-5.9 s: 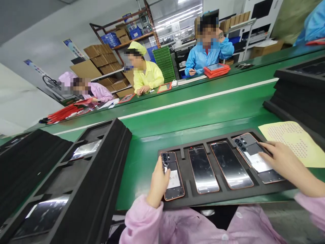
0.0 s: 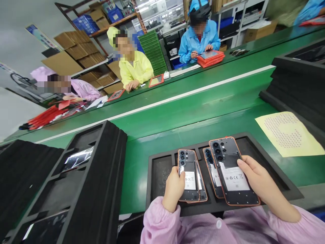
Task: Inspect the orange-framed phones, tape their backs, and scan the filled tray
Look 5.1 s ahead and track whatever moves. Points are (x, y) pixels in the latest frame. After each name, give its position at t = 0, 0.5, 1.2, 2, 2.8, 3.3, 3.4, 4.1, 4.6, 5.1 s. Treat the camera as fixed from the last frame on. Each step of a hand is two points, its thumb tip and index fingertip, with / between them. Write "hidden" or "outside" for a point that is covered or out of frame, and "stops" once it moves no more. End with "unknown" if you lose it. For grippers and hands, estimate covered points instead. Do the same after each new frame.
orange-framed phone: (188, 175) (194, 175) (195, 177) (198, 179) (210, 196) (204, 192) (197, 171) (195, 174) (199, 174) (197, 162)
orange-framed phone: (201, 182) (198, 184) (199, 178) (199, 171) (210, 188) (203, 184) (197, 166) (200, 174) (205, 176) (204, 161)
orange-framed phone: (213, 174) (214, 175) (208, 180) (199, 186) (213, 206) (207, 200) (199, 178) (193, 175) (196, 176) (195, 164)
orange-framed phone: (234, 171) (217, 172) (192, 178) (203, 195) (210, 213) (205, 207) (197, 185) (186, 173) (186, 171) (187, 165)
left hand: (181, 172)/(181, 172) (192, 169)/(188, 166) (181, 169)/(185, 159) (197, 212)/(182, 163) unknown
right hand: (236, 159)/(235, 165) (215, 159)/(220, 161) (192, 170)/(196, 151) (194, 193)/(196, 173) (205, 206)/(204, 182) (201, 190)/(197, 178) (200, 186)/(198, 176) (201, 180)/(195, 164) (204, 171)/(197, 164) (204, 192)/(193, 201)

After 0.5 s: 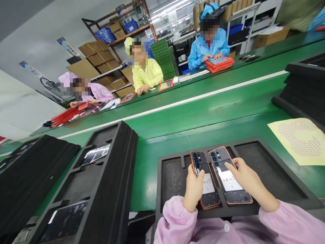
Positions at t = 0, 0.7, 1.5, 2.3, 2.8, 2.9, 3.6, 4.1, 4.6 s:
orange-framed phone: (204, 178) (207, 179) (210, 180) (223, 198) (216, 193) (208, 173) (206, 175) (210, 176) (208, 165)
orange-framed phone: (208, 186) (209, 181) (211, 173) (222, 191) (214, 187) (208, 168) (210, 176) (215, 178) (214, 164)
orange-framed phone: (225, 179) (220, 182) (212, 187) (226, 207) (219, 202) (210, 180) (203, 176) (207, 177) (206, 166)
orange-framed phone: (230, 175) (204, 178) (218, 194) (226, 212) (219, 207) (211, 185) (199, 173) (199, 171) (199, 166)
left hand: (203, 171)/(198, 167) (194, 169)/(196, 160) (212, 211)/(194, 163) unknown
right hand: (227, 163)/(231, 165) (204, 171)/(207, 153) (207, 193)/(208, 174) (219, 207)/(216, 183) (212, 192)/(208, 179) (212, 187)/(209, 177) (212, 182)/(206, 166) (216, 173)/(208, 167) (215, 195)/(204, 202)

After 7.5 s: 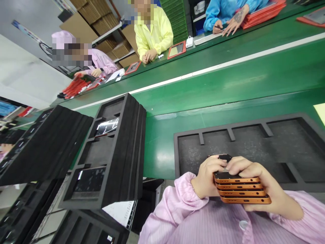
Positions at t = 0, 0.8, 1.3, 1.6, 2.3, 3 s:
orange-framed phone: (240, 187) (219, 136) (226, 157) stops
orange-framed phone: (237, 180) (213, 136) (221, 158) stops
orange-framed phone: (242, 193) (223, 135) (231, 158) stops
orange-framed phone: (245, 200) (227, 133) (237, 157) stops
left hand: (235, 189)/(227, 171) (234, 163)/(233, 165) (213, 142)/(216, 127) (217, 138)/(216, 126) (221, 139)/(216, 127) (224, 145)/(217, 127)
right hand: (248, 207)/(242, 179) (226, 132)/(223, 124) (221, 133)/(215, 128) (223, 136)/(214, 127) (222, 136)/(215, 128) (223, 143)/(216, 127)

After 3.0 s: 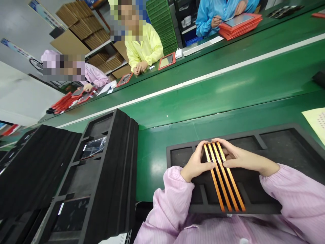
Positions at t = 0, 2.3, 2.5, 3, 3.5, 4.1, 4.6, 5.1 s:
orange-framed phone: (221, 177) hidden hidden hidden (223, 211) (247, 223) (235, 214) (228, 201)
orange-framed phone: (215, 178) (240, 224) (235, 229) (226, 206) (259, 184) (293, 161) stops
left hand: (218, 164)/(210, 143) (235, 220)/(234, 214) (217, 195)/(227, 192) (207, 189)/(217, 179) (224, 211)/(221, 186) (247, 238)/(243, 198) (216, 189)/(224, 181) (209, 187)/(215, 174)
right hand: (218, 161)/(210, 141) outside (248, 225)/(237, 223) (227, 188)/(232, 182) unknown

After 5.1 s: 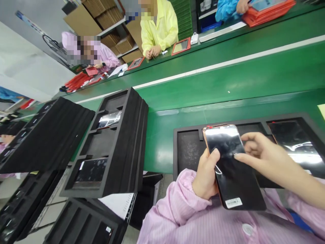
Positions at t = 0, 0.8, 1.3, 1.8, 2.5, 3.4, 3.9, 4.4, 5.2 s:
orange-framed phone: (233, 167) (263, 138) (262, 166) stops
orange-framed phone: hidden (247, 179) (259, 188) (245, 183) (229, 173) (213, 144) stops
orange-framed phone: hidden hidden hidden hidden hidden (231, 181) (238, 184) (225, 177) (179, 149)
left hand: (220, 148)/(223, 145) (249, 180)/(246, 159) (257, 196)/(256, 166) (243, 175)/(241, 160) (219, 149)/(223, 147) (233, 188)/(233, 169) (237, 195)/(239, 176) (224, 167)/(222, 165) (179, 141)/(181, 135)
right hand: (234, 148)/(239, 141) (262, 135)/(254, 131) (248, 141)/(244, 142) (285, 211)/(256, 211) (240, 139)/(238, 141) (234, 131)/(227, 135) (237, 139)/(242, 144) unknown

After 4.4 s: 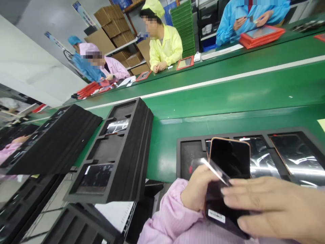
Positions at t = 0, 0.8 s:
orange-framed phone: (229, 184) (184, 156)
left hand: (227, 174)/(225, 172) (184, 149)/(185, 143)

